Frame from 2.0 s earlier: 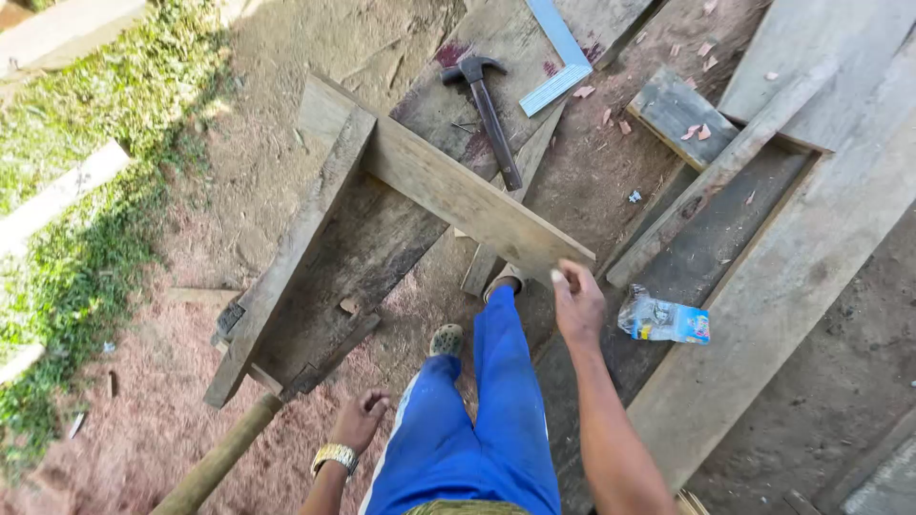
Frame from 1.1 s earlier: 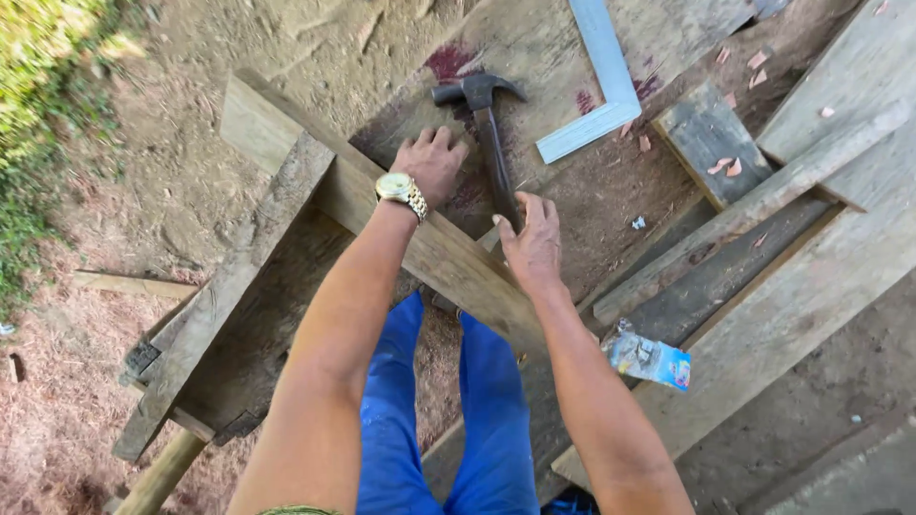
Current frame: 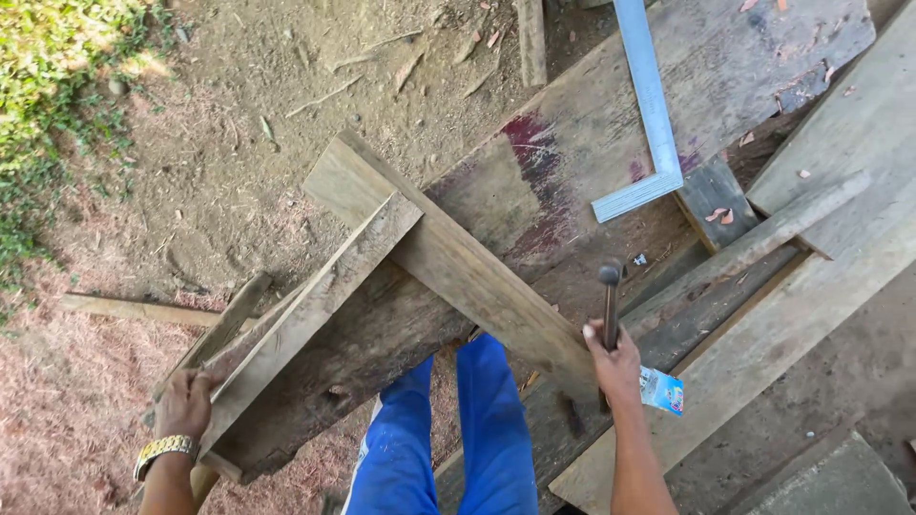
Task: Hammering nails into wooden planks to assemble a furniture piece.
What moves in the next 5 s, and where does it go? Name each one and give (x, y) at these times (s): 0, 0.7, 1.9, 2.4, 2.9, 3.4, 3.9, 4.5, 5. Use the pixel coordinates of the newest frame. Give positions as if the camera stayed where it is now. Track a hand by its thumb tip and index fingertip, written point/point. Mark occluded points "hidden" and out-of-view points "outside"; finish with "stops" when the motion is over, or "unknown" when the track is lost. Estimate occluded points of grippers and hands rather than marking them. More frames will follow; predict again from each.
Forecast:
claw hammer: (610, 303) (607, 309) (611, 268) (550, 223) (555, 222) (557, 223) (559, 220) stops
wide wooden plank: (465, 272) (465, 272) (529, 248) (517, 226) (517, 228) (523, 232) stops
long weathered wooden plank: (308, 318) (325, 307) (401, 290) (413, 281) (414, 287) (418, 296) (383, 335) stops
small metal nail: hidden hidden hidden hidden hidden hidden hidden (523, 210) (551, 189)
left hand: (203, 369)/(202, 381) (230, 368)/(224, 373) (295, 334)/(289, 341) (311, 333)/(305, 338) (313, 343)/(305, 345) (326, 311)/(333, 313) (438, 278)/(437, 269) (495, 213)/(496, 200) (528, 192)/(526, 181)
right hand: (588, 329)/(596, 330) (591, 331)/(597, 322) (590, 298)/(611, 313) (548, 261)/(567, 253) (535, 257)/(564, 245) (534, 255)/(559, 254) (536, 250)/(558, 255) (536, 245)/(568, 233) (538, 245)/(573, 232)

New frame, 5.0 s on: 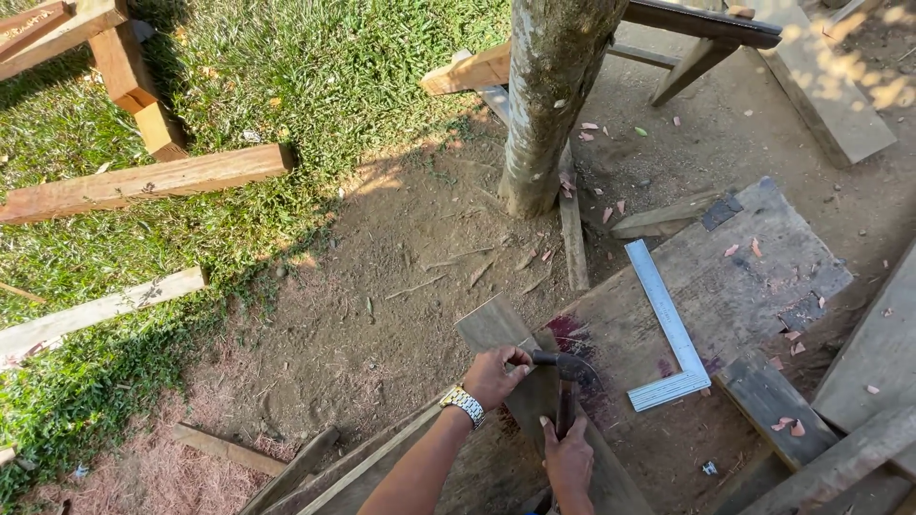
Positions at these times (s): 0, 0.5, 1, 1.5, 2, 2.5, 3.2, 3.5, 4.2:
claw hammer: (567, 398) (565, 395) (562, 409) (564, 405) (566, 411) (573, 417) (562, 409) stops
long weathered wooden plank: (384, 465) (384, 465) (384, 465) (384, 465) (384, 465) (384, 465) (384, 465) (384, 465) (461, 404)
left hand: (526, 370)/(526, 361) (525, 373)/(526, 362) (518, 367)/(521, 357) (513, 373)/(510, 366) (512, 370)/(513, 361) (526, 381)/(528, 371) (516, 365)/(521, 358) (514, 364)/(522, 357) (505, 364)/(522, 360)
right hand: (545, 424)/(580, 417) (541, 420)/(577, 416) (540, 423)/(566, 431) (542, 432)/(570, 435) (543, 429)/(579, 434) (550, 436)/(577, 444) (539, 420)/(561, 438) (540, 419)/(562, 436) (539, 420)/(555, 440)

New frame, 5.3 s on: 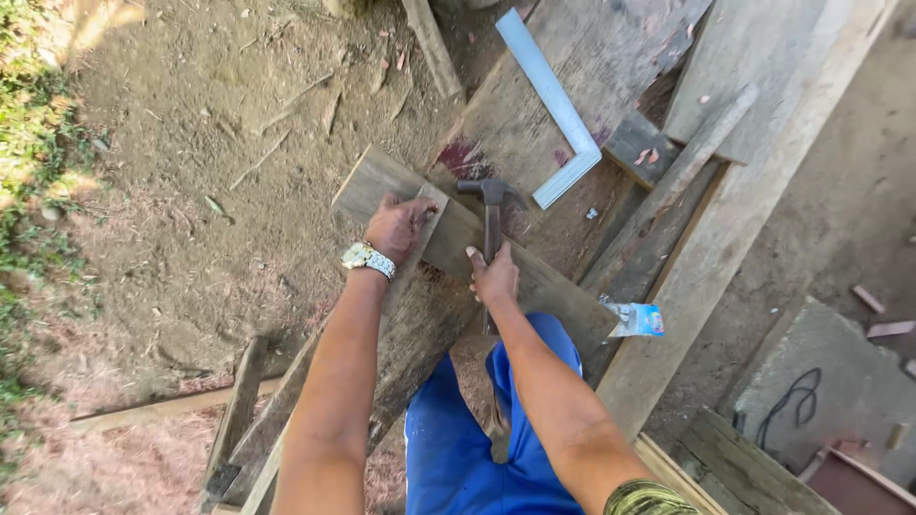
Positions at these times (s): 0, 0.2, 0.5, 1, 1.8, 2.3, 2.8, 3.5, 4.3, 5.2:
claw hammer: (492, 229) (494, 223) (490, 223) (505, 228) (469, 268) (476, 269) (480, 260) (483, 259) (534, 239) (519, 227)
wide wooden plank: (472, 250) (465, 238) (456, 236) (470, 251) (483, 234) (483, 234) (490, 242) (505, 249) (541, 227) (536, 222)
long weathered wooden plank: (389, 300) (294, 396) (283, 396) (386, 311) (382, 332) (386, 337) (388, 339) (395, 352) (425, 322) (425, 320)
left hand: (415, 217)/(432, 201) (421, 211)/(435, 200) (413, 221)/(433, 203) (410, 231)/(431, 214) (410, 237)/(422, 219) (406, 240)/(420, 221) (369, 298)/(348, 269) (367, 467)/(349, 460) (401, 420)/(377, 419) (405, 415)/(383, 418)
right hand: (469, 248)/(490, 249) (465, 245)/(487, 249) (461, 249)/(481, 251) (484, 247)/(499, 254) (483, 293)/(485, 312) (481, 293)/(487, 309) (485, 289)/(497, 302) (489, 287)/(498, 306) (545, 273)/(531, 292) (528, 268)/(514, 289)

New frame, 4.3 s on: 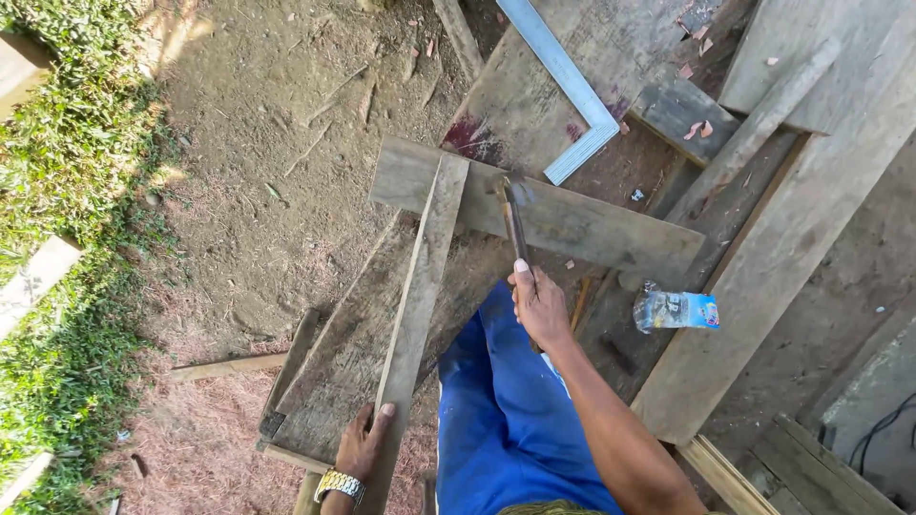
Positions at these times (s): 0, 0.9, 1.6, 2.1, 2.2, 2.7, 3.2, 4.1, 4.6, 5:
claw hammer: (512, 229) (487, 218) (489, 219) (588, 235) (539, 236) (589, 246) (528, 206) (475, 207) (529, 246) (557, 216)
wide wooden plank: (541, 215) (531, 210) (532, 207) (521, 198) (516, 201) (522, 200) (546, 219) (535, 208) (530, 208) (520, 197)
right hand: (521, 266)/(512, 286) (494, 261)/(488, 283) (490, 265)/(488, 276) (534, 289)/(509, 281) (498, 287)/(501, 273) (538, 290)/(514, 279) (527, 262)/(510, 279) (491, 256)/(494, 276) (507, 287)/(495, 276) (532, 264)/(509, 266)

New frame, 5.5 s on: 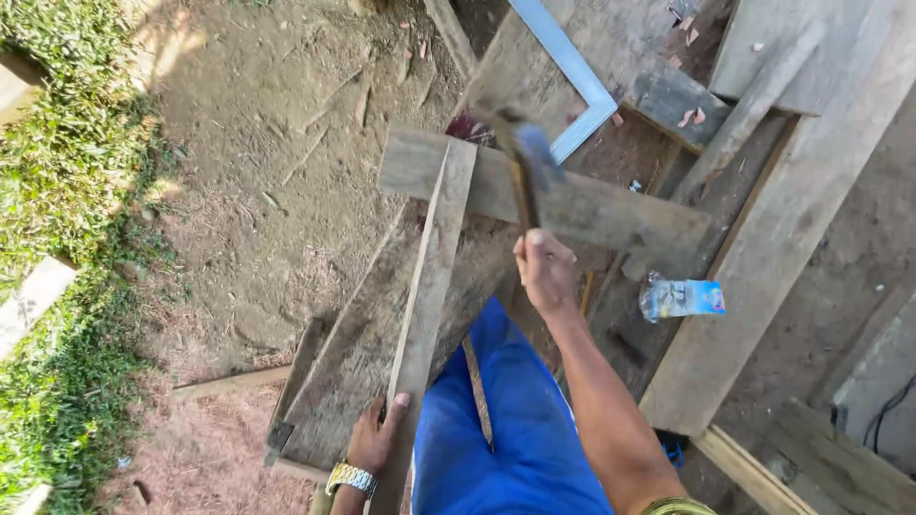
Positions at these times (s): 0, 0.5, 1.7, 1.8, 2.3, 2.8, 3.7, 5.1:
claw hammer: (522, 183) (515, 180) (519, 184) (529, 209) (534, 288) (496, 290) (482, 283) (601, 346)
wide wooden plank: (550, 200) (543, 193) (557, 196) (557, 198) (564, 198) (540, 219) stops
long weathered wooden plank: (424, 305) (424, 304) (430, 302) (428, 303) (432, 286) (435, 302) stops
left hand: (403, 396)/(382, 393) (403, 396)/(388, 401) (400, 390)/(375, 387) (397, 386)/(373, 384) (395, 372)/(379, 367) (365, 372)/(376, 359) (390, 376)/(401, 365) (486, 384)/(491, 379)
right hand: (531, 229)/(520, 256) (526, 226)/(517, 254) (522, 227)/(522, 255) (517, 250)/(527, 272) (524, 328)/(534, 343) (494, 333)/(504, 333) (482, 324)/(501, 317) (600, 377)/(608, 380)

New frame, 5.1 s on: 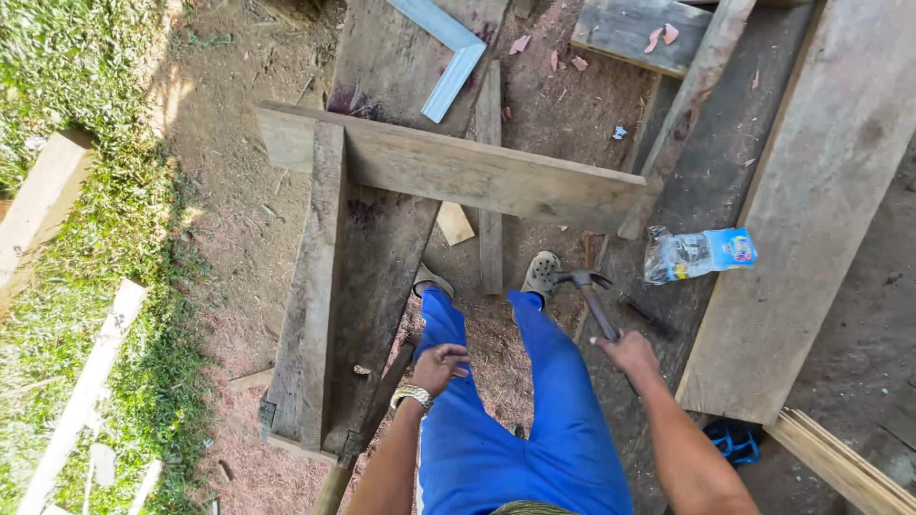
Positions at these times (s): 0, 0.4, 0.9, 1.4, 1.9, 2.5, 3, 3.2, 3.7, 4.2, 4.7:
claw hammer: (594, 306) (618, 336) (508, 339) (475, 324) (526, 334) (604, 355) (648, 335) (648, 322) (636, 320) (643, 311) (643, 311)
clear plastic bag of nails: (655, 255) (655, 255) (655, 255) (655, 255) (655, 255) (655, 255) (655, 255) (655, 255) (669, 260) (653, 280) (603, 304)
left hand: (457, 356)/(466, 351) (468, 368)/(478, 367) (389, 352)/(406, 343) (383, 354)/(390, 343) (400, 339)/(410, 331) (519, 348)/(523, 339) (556, 318)/(558, 323) (618, 307)/(603, 291) (656, 265)/(642, 268) (638, 294)/(625, 296) (603, 338)/(596, 336)
right hand: (592, 340)/(609, 344) (603, 357)/(617, 377) (494, 362)/(512, 371) (467, 354)/(491, 354) (510, 353)/(523, 367) (584, 377)/(592, 383) (632, 343)/(634, 348) (633, 338)/(637, 340) (617, 339)/(627, 341) (660, 318)/(656, 310) (617, 329)/(618, 305)

